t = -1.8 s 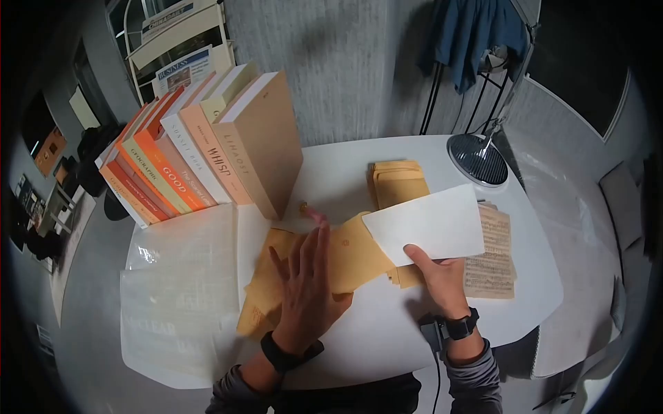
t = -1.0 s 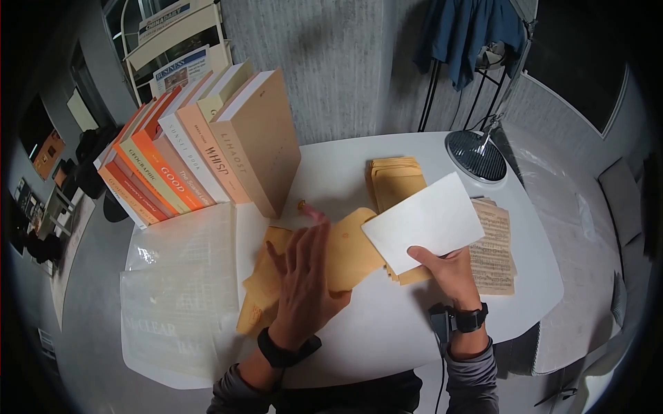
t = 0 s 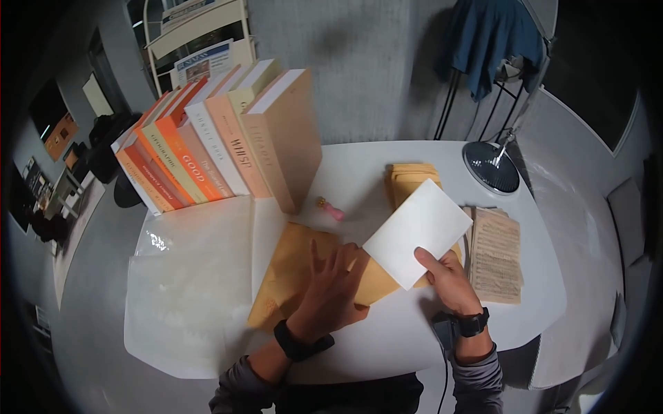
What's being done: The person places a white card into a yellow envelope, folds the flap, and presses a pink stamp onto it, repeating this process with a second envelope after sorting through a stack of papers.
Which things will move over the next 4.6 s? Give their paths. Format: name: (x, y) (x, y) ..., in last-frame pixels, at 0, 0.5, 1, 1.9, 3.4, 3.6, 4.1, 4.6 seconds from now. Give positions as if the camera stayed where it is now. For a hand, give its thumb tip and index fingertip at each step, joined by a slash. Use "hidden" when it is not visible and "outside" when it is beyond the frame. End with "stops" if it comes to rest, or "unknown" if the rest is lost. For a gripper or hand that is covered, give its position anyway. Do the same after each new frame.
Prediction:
white card: (416, 234) (410, 237) (415, 234) (431, 221) (434, 216) (431, 221) (418, 226) (425, 223)
yellow envelope: (358, 286) (356, 293) (363, 295) (386, 301) (392, 312) (387, 314) (388, 322) (390, 319)
left hand: (361, 301)/(366, 254) (364, 308)/(366, 258) (371, 292)/(368, 239) (384, 272)/(404, 255) (384, 273)/(390, 251) (391, 281)/(400, 261) (390, 276)/(391, 273) (373, 274)/(373, 261)
right hand: (417, 252)/(408, 252) (413, 249)/(406, 264) (420, 247)/(407, 256) (433, 238)/(417, 241) (418, 249)/(416, 243) (415, 251)/(411, 246) (405, 257)/(403, 252) (411, 250)/(410, 250)

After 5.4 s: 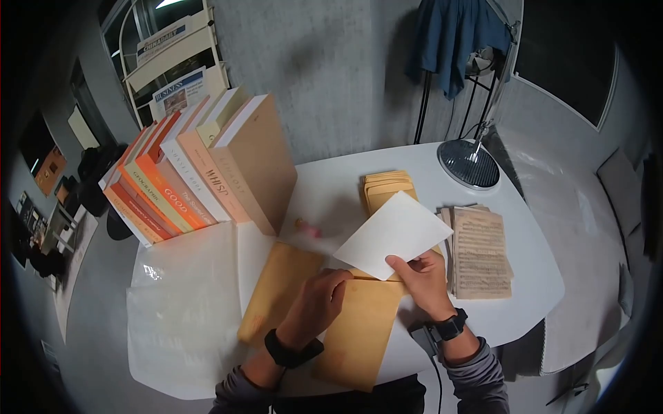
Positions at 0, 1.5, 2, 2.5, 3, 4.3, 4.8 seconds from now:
white card: (394, 237) (388, 250) (389, 250) (426, 217) (416, 218) (393, 230) (391, 229)
yellow envelope: (359, 331) (354, 325) (346, 328) (360, 253) (340, 248) (319, 249) (322, 235)
left hand: (343, 283)/(347, 278) (340, 276)/(329, 263) (340, 274)/(328, 258) (296, 251)/(288, 232) (299, 259)/(297, 245) (269, 260)/(283, 249) (249, 284)/(270, 233)
right hand: (389, 261)/(389, 250) (394, 267)/(398, 267) (396, 259)/(391, 254) (438, 224)/(432, 224) (423, 229)/(417, 224) (411, 237)/(404, 233) (415, 236)/(411, 236)

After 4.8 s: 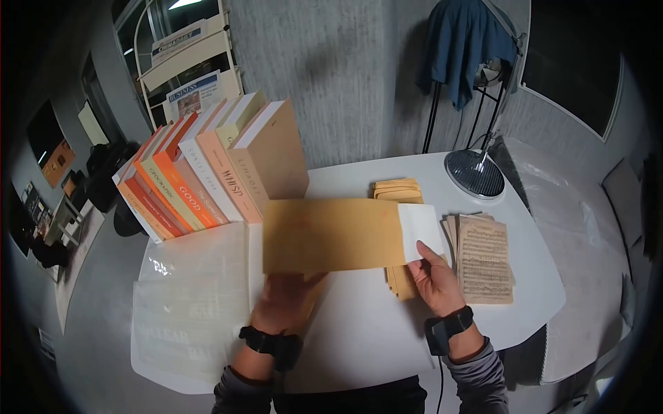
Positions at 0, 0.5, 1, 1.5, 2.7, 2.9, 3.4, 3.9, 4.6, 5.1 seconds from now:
white card: (399, 233) (335, 275) (327, 277) (350, 287) hidden hidden hidden hidden hidden hidden
yellow envelope: (334, 236) (258, 262) (253, 263) (273, 267) (304, 269) (301, 261) (306, 266) (314, 268) (321, 305) (324, 317)
left hand: (264, 278)/(285, 231) (276, 309)/(289, 221) (274, 288)/(279, 223) (298, 298)/(276, 231) (324, 285)/(326, 247) (314, 278)/(315, 243) (329, 283)/(330, 270) (360, 297)/(356, 277) (393, 374)/(403, 358) (314, 261)/(321, 249)
right hand: (421, 241)/(417, 240) (365, 291)/(355, 276) (371, 281)/(368, 291) (363, 290)/(359, 292) (359, 310)/(347, 304) (384, 278)/(377, 279) (380, 272)/(372, 267) (368, 275)/(368, 282) (364, 290)/(359, 294) (361, 291)/(361, 300)

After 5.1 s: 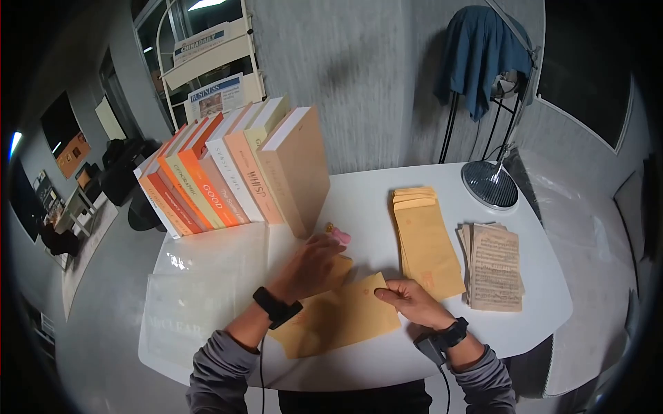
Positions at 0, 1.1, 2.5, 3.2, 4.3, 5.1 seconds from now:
yellow envelope: (340, 317) (321, 324) (293, 325) (293, 325) (293, 325) (308, 315)
yellow envelope: (313, 294) (300, 302) hidden hidden hidden (255, 316)
pink stamp: (338, 234) (338, 234) (338, 232) (324, 277) (335, 259) (343, 260)
left hand: (334, 262)/(342, 251) (314, 282)/(320, 263) (325, 308)/(323, 281) (329, 308)/(314, 271) (313, 296)/(299, 263) (337, 367)/(293, 315)
right hand: (378, 293)/(378, 302) (363, 279)/(362, 285) (333, 236)/(338, 227) (314, 278)/(322, 273) (339, 274)/(341, 249) (310, 323)/(314, 283)

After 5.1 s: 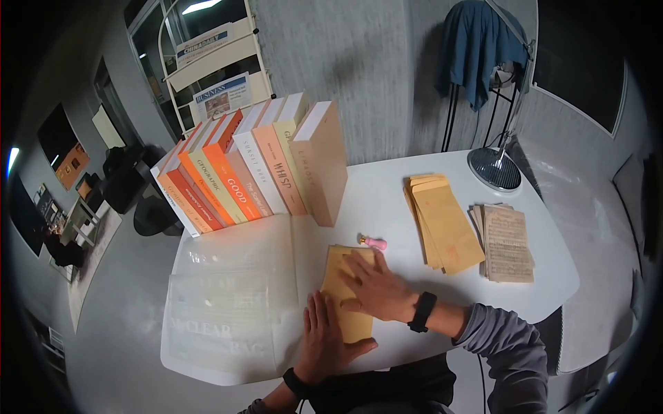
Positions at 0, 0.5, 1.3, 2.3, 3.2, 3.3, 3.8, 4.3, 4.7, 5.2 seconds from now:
yellow envelope: (347, 295) (349, 301) (355, 296) (401, 284) (344, 303) (336, 304) (325, 301) (345, 298) (343, 289) (343, 289)
yellow envelope: (326, 290) (326, 290) (326, 290) (337, 306) (337, 296) (329, 296) (322, 296) (347, 291) (295, 269) (295, 269)
pink stamp: (372, 242) (372, 242) hidden hidden hidden hidden hidden (355, 232) stops
left hand: (374, 346)/(329, 298) (363, 334)/(321, 295) (327, 318)/(332, 305) (330, 316)/(336, 318) (332, 308)/(338, 311) (321, 309)/(327, 312) (316, 305)/(309, 294) (334, 313)/(317, 280) (373, 289)/(375, 277) (366, 268)/(374, 264)
right hand: (345, 305)/(345, 267) (349, 292)/(345, 266) (374, 283)/(389, 259) (414, 256)/(406, 262) (364, 282)/(368, 272) (367, 278)/(370, 268) (340, 259)/(330, 246) (360, 245)/(352, 239) (417, 244)/(431, 209) (439, 260)/(466, 215)

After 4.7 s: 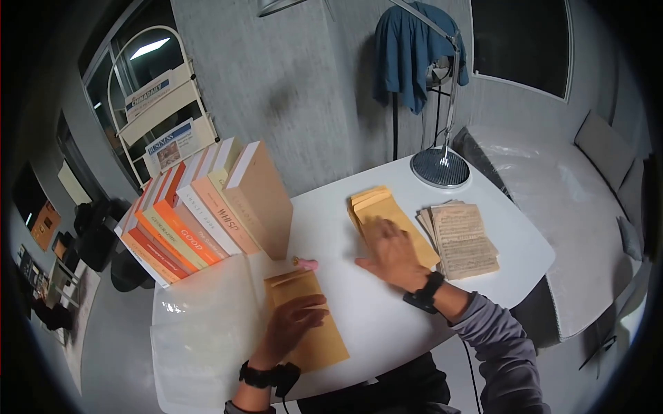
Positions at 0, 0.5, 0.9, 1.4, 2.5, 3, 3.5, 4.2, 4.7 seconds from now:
yellow envelope: (393, 230) (388, 236) (397, 244) (406, 227) (313, 327) (312, 334) (317, 330) (335, 307) (334, 306)
left hand: (319, 312)/(322, 301) (317, 293)/(326, 287) (313, 297)/(324, 290) (311, 294)/(324, 289) (295, 298)/(335, 301) (290, 300)/(337, 299) (295, 307)/(345, 305) (327, 314)/(315, 281) (342, 335)/(330, 302)
right hand: (361, 261)/(369, 225) (391, 271)/(409, 222) (410, 252)/(424, 218) (427, 227)/(427, 232) (325, 292)/(320, 273) (330, 295)/(331, 290) (339, 283)/(339, 286) (356, 263)/(365, 263) (428, 236)/(434, 221)

